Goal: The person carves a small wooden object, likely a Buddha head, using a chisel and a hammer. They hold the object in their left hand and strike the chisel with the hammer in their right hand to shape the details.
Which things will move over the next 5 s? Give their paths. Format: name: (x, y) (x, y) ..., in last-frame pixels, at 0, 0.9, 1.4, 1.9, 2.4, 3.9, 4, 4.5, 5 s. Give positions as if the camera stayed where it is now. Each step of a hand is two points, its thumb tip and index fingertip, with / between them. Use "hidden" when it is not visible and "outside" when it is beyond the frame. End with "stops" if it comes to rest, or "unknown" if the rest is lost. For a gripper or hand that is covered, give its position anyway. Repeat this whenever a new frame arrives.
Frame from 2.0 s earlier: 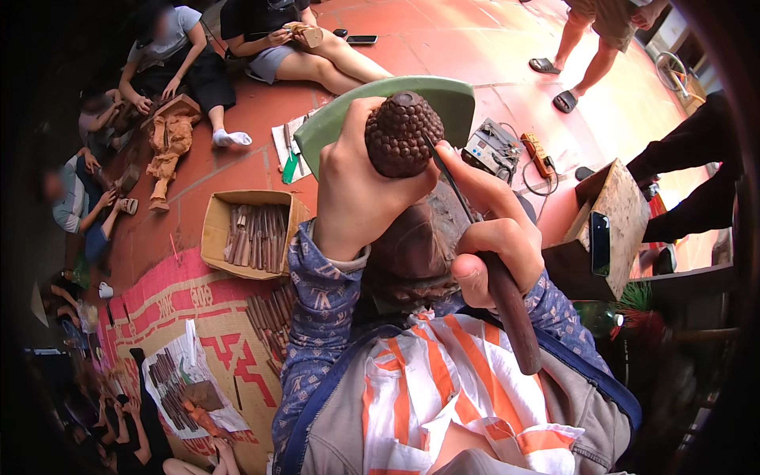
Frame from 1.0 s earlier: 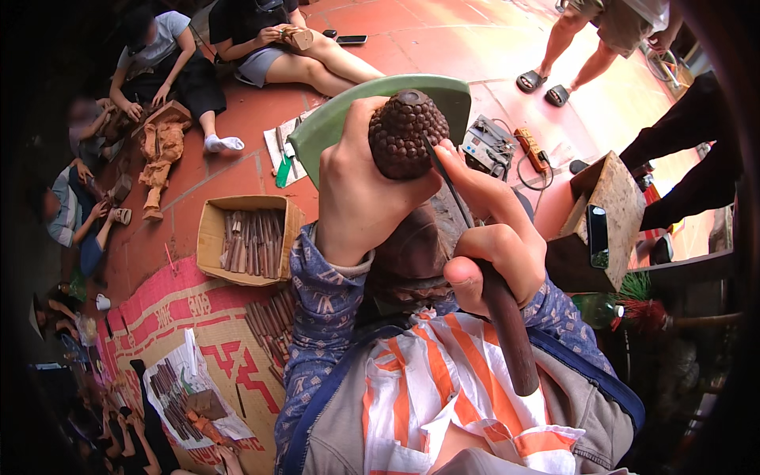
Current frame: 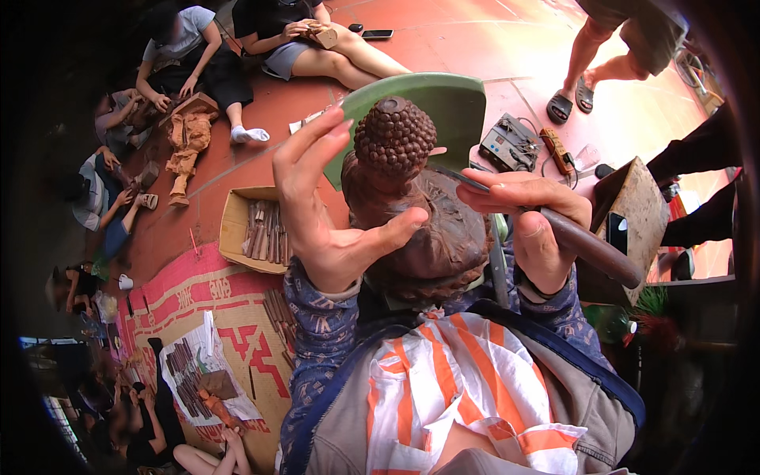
wooden-handled carving chisel: (546, 221) (563, 175) (548, 177) (559, 137) (562, 155) (575, 221) (567, 218) (510, 267) (496, 283)
dark wooden Buddha statue: (412, 199) (412, 199) (412, 200) (411, 199) (415, 198) (421, 201) (421, 201) (438, 192) (428, 192)
left hand: (433, 211)/(348, 130) (366, 196)/(342, 195) (418, 186)/(355, 121) (416, 180)/(361, 116) (417, 183)/(361, 120) (428, 180)/(397, 119) (430, 181)/(392, 121) (462, 231)/(399, 83) (463, 216)/(414, 99)
right hand: (516, 224)/(489, 189) (480, 171)/(504, 162) (457, 167)/(491, 146) (450, 144)/(491, 139) (480, 150)/(501, 150) (589, 230)/(536, 211) (567, 235)/(528, 209) (507, 348)/(480, 261) (465, 293)/(472, 264)

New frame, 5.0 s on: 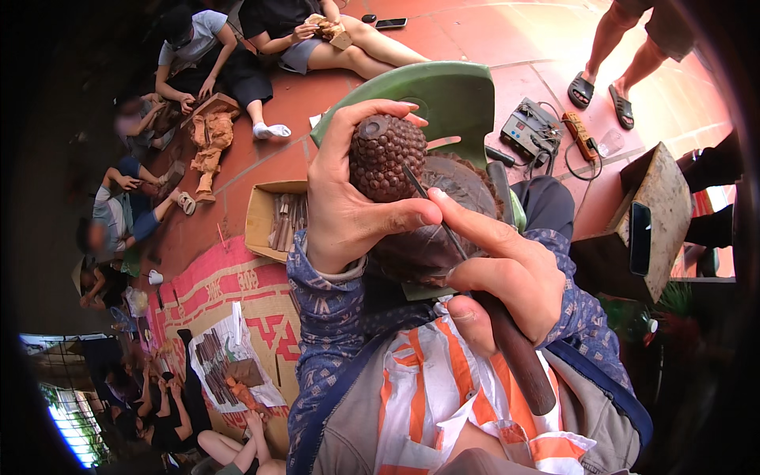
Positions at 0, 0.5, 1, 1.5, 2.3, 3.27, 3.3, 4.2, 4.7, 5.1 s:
wooden-handled carving chisel: (482, 294) (481, 298) (492, 307) (516, 289) (563, 204) (490, 269) (484, 271) (492, 286) (500, 259) (510, 263)
left hand: (451, 224)/(400, 103) (445, 220)/(396, 105) (444, 248)/(396, 112) (455, 222)/(397, 111) (456, 234)/(390, 117) (446, 236)/(384, 115) (446, 237)/(384, 115) (437, 244)/(382, 113) (440, 244)/(378, 115) (444, 232)/(380, 114)
right hand: (449, 303)/(460, 273) (450, 279)/(461, 269) (458, 318)/(468, 290) (481, 284)/(483, 271) (608, 247)/(550, 210) (471, 306)/(453, 258) (457, 301)/(450, 258) (457, 318)/(470, 287) (541, 325)/(469, 263) (535, 332)/(478, 274)

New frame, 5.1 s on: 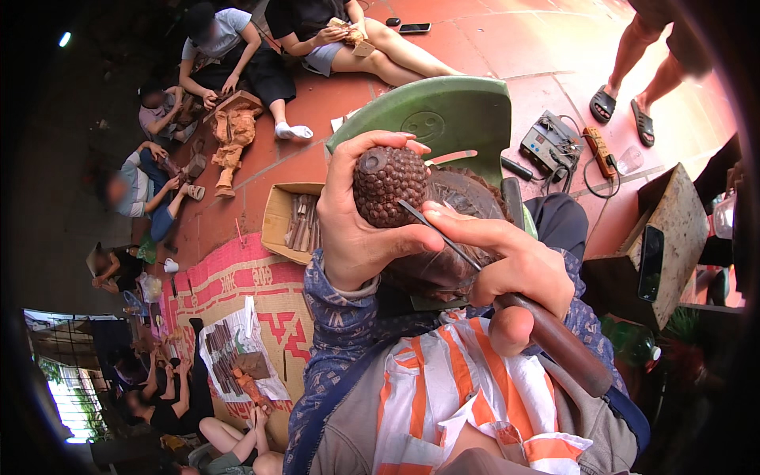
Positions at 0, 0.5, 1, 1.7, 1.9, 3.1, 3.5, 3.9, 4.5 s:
wooden-handled carving chisel: (505, 294) (504, 292) (501, 284) (510, 272) (513, 265) (540, 222) (533, 217) (542, 205) (551, 201)
left hand: (446, 257)/(392, 135) (447, 250)/(391, 137) (447, 247)/(391, 135) (446, 242)/(393, 137) (450, 236)/(393, 137) (459, 238)/(397, 131) (458, 237)/(396, 131) (463, 232)/(395, 133) (458, 229)/(396, 132)
right hand: (518, 365)/(476, 299) (488, 352)/(476, 294) (494, 322)/(471, 288) (503, 288)/(480, 281) (503, 276)/(485, 272) (541, 236)/(517, 242) (518, 215)/(503, 238) (500, 208)/(491, 218) (533, 259)/(539, 204)

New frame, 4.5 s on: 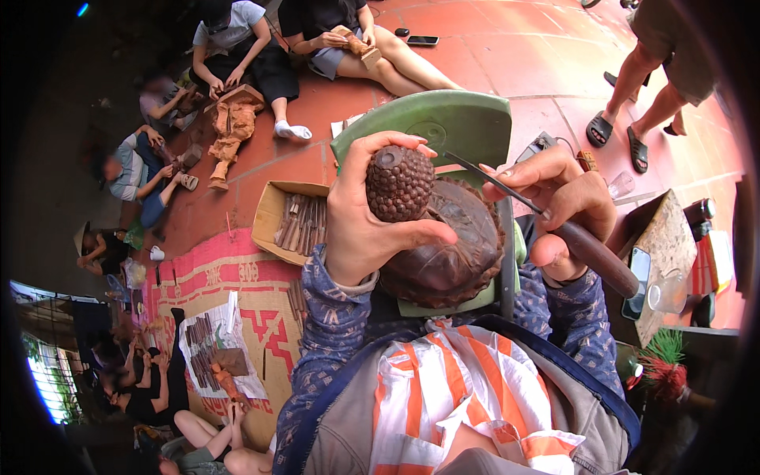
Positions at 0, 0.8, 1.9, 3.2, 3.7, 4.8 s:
wooden-handled carving chisel: (551, 221) (505, 263) (514, 243) (475, 314) (473, 319) (480, 327)
left hand: (460, 240)/(408, 142) (458, 220)/(412, 137) (463, 219)/(410, 137) (448, 250)/(416, 125) (452, 247)/(423, 133) (449, 256)/(420, 129)
right hand: (531, 273)/(539, 223) (467, 272)/(472, 251) (483, 265)/(480, 242) (458, 312)/(446, 302) (451, 304)/(448, 290) (464, 315)/(457, 304)

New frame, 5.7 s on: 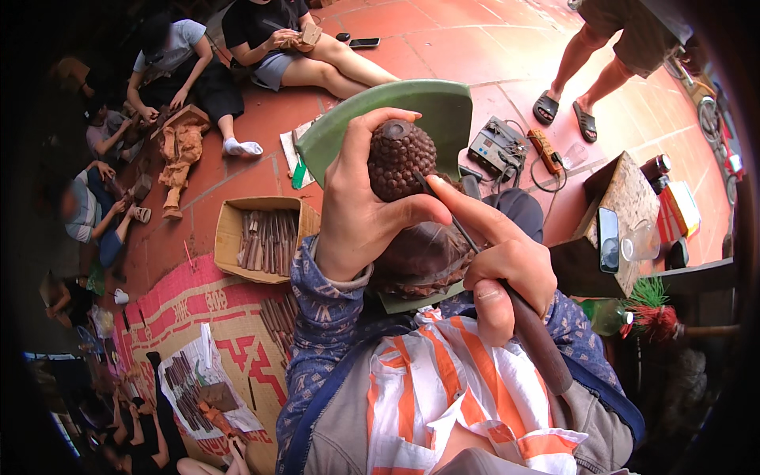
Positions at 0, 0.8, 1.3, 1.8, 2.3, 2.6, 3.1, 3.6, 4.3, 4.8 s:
wooden-handled carving chisel: (499, 279) (500, 294) (543, 278) (531, 239) (535, 242) (542, 242) (501, 284) (477, 299) (466, 310) (462, 315)
left hand: (456, 227)/(396, 113) (456, 220)/(400, 117) (460, 228)/(399, 114) (459, 208)/(395, 111) (457, 199)/(402, 118) (459, 197)/(400, 115) (443, 246)/(393, 115) (452, 236)/(400, 113) (449, 227)/(401, 118) (448, 226)/(400, 118)
right hand: (470, 277)/(468, 271) (465, 288)/(466, 276) (541, 308)/(516, 281) (524, 246)/(502, 249) (527, 249)/(502, 247) (524, 240)/(514, 244) (482, 290)/(482, 277) (476, 277)/(466, 273) (433, 305)/(460, 280) (436, 294)/(451, 286)

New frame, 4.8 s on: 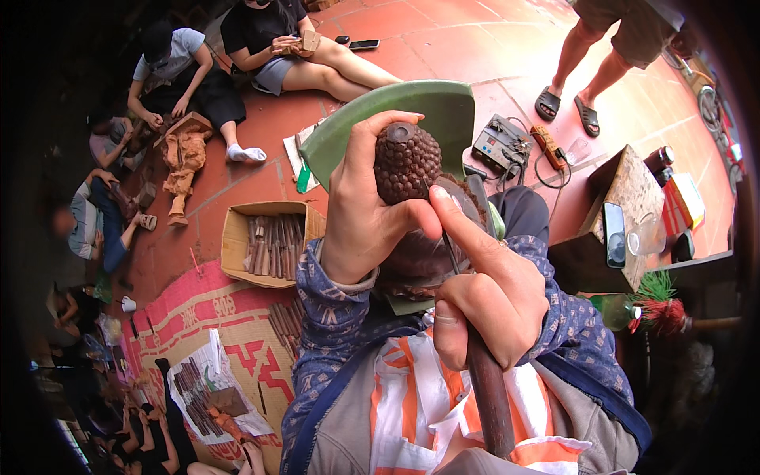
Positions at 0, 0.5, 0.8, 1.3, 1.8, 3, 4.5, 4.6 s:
wooden-handled carving chisel: (469, 315) (516, 308) (516, 267) (501, 276) (494, 278) (529, 250) (552, 242) (555, 242)
dark wooden Buddha statue: (417, 209) (426, 212) (423, 207) (427, 199) (427, 199) (428, 197) (419, 207) (419, 207)
left hand: (452, 226)/(400, 119) (455, 209)/(397, 115) (450, 244)/(386, 119) (448, 249)/(384, 123) (451, 245)/(384, 120) (459, 224)/(384, 126) (438, 262)/(416, 251) (434, 259)/(412, 248)
right hand: (442, 294)/(457, 286) (506, 377)/(487, 295) (532, 346)/(484, 261) (524, 349)/(468, 270) (518, 351)/(465, 274) (487, 262)/(494, 243) (495, 275)/(505, 248) (504, 271)/(513, 242)

